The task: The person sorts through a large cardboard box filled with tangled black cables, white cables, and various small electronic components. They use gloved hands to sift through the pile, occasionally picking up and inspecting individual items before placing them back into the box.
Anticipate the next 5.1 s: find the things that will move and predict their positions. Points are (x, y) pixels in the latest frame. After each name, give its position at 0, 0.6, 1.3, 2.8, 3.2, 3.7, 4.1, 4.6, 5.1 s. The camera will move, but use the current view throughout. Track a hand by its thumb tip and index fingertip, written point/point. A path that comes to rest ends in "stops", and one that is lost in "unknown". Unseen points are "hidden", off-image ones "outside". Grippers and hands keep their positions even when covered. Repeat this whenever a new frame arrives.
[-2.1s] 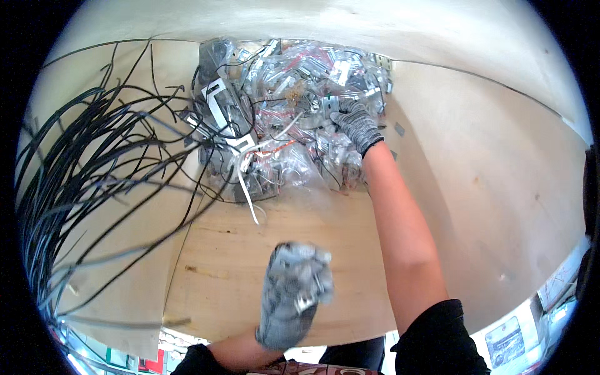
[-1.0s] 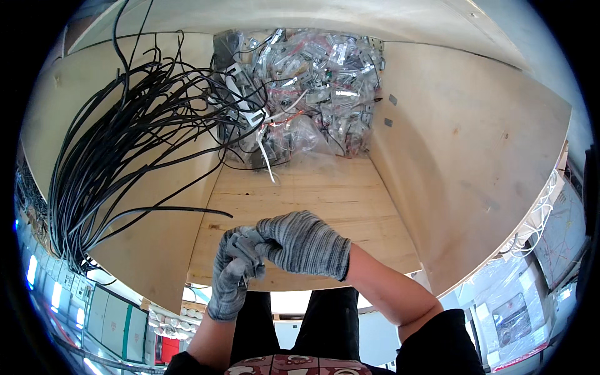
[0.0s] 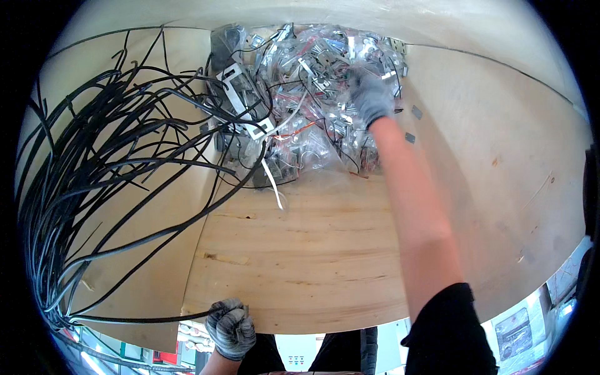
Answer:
left hand: (251, 314)/(243, 315) (249, 312)/(244, 312) (249, 309)/(243, 308) (246, 307)/(239, 307) stops
right hand: (352, 84)/(357, 73) (314, 103)/(322, 85) (304, 130)/(314, 114) (342, 115)/(344, 106) (374, 105)/(375, 101) (317, 138)/(312, 128) (358, 109)/(367, 96) (316, 133)/(314, 127) (340, 103)/(342, 95)

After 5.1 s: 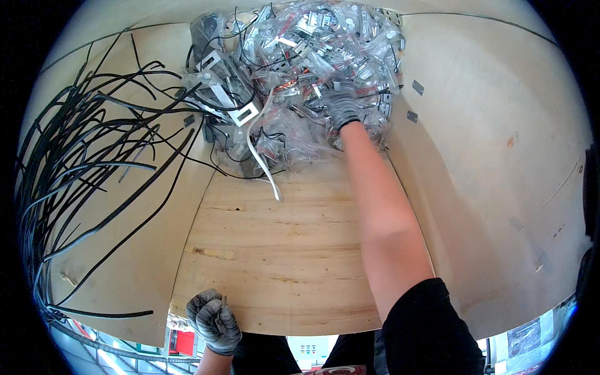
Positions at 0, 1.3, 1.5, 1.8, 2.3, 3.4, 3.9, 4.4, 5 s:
bunch of small metal brackets: (217, 306) hidden hidden hidden outside hidden hidden hidden hidden
slotted silver metal brackets: hidden (337, 143) (350, 170) (353, 292) outside hidden hidden hidden hidden
left hand: (227, 305)/(220, 304) (219, 293)/(216, 281) (225, 291)/(222, 278) (233, 285)/(230, 272) outside unknown
right hand: (320, 86)/(322, 78) (328, 140)/(328, 129) (368, 152)/(347, 141) (429, 278)/(345, 240) outside unknown

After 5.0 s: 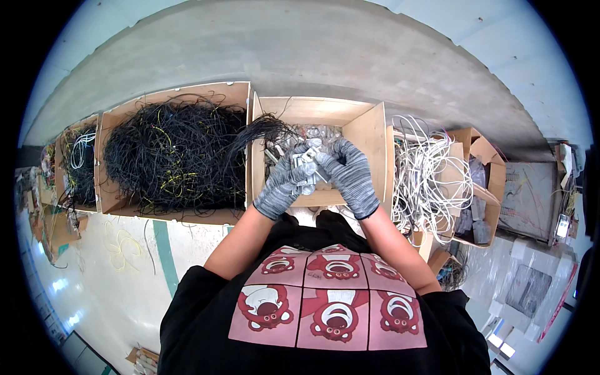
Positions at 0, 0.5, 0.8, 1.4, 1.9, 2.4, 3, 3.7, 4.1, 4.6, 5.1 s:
bunch of small metal brackets: (305, 171) (327, 184) (291, 192) (297, 200) stops
slotted silver metal brackets: (308, 159) (331, 185) hidden hidden hidden hidden hidden hidden hidden hidden hidden
clear plastic bag: (304, 175) (304, 175) (304, 175) (304, 175) (304, 175) (304, 175) (304, 175) (303, 182) (305, 151) (311, 127) (311, 127)
left hand: (308, 163)/(313, 145) (328, 181)/(322, 175) (294, 195)/(290, 188) (297, 203)/(295, 197) (297, 206)/(297, 198) (297, 206)/(296, 199) (297, 206)/(296, 199) (299, 203)/(301, 195) (297, 203)/(299, 196) stops
right hand: (322, 158)/(331, 161) (336, 177)/(333, 176) (327, 183)/(326, 183) (319, 173)/(323, 169) (289, 155)/(288, 152) (303, 153)/(303, 152) (304, 169)/(310, 168) (309, 177)/(320, 179) (276, 146)/(277, 143) (322, 171)/(322, 167) (317, 172)/(315, 172)

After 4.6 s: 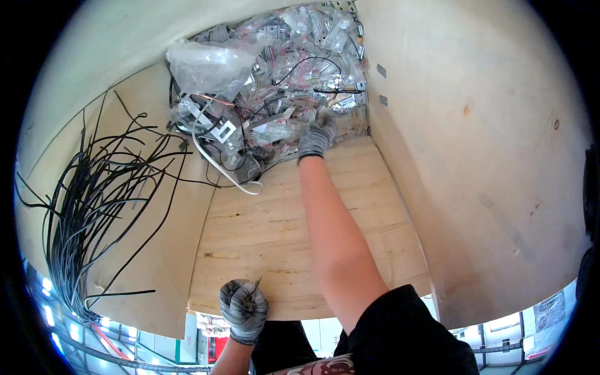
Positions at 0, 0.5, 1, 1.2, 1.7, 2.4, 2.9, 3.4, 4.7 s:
bunch of small metal brackets: (251, 292) (250, 293) (251, 293) (252, 291) (254, 292) (256, 291) (254, 295) (261, 292) (209, 314)
bagged part with white label: hidden hidden hidden (271, 94) (283, 54) stops
left hand: (257, 292)/(252, 287) (255, 293)/(249, 288) (256, 293)/(250, 289) (255, 292)/(250, 288) (256, 293)/(251, 289) (259, 293)/(256, 288) (260, 295)/(254, 290) (264, 295)/(260, 289) (219, 315)/(206, 303)
right hand: (316, 113)/(317, 100) (310, 107)/(306, 107) (318, 110)/(315, 111) (274, 94)/(276, 87) (279, 134)/(282, 124) (320, 141)/(318, 131) (289, 157)/(284, 146) (298, 155)/(297, 147) (311, 212)/(309, 202)

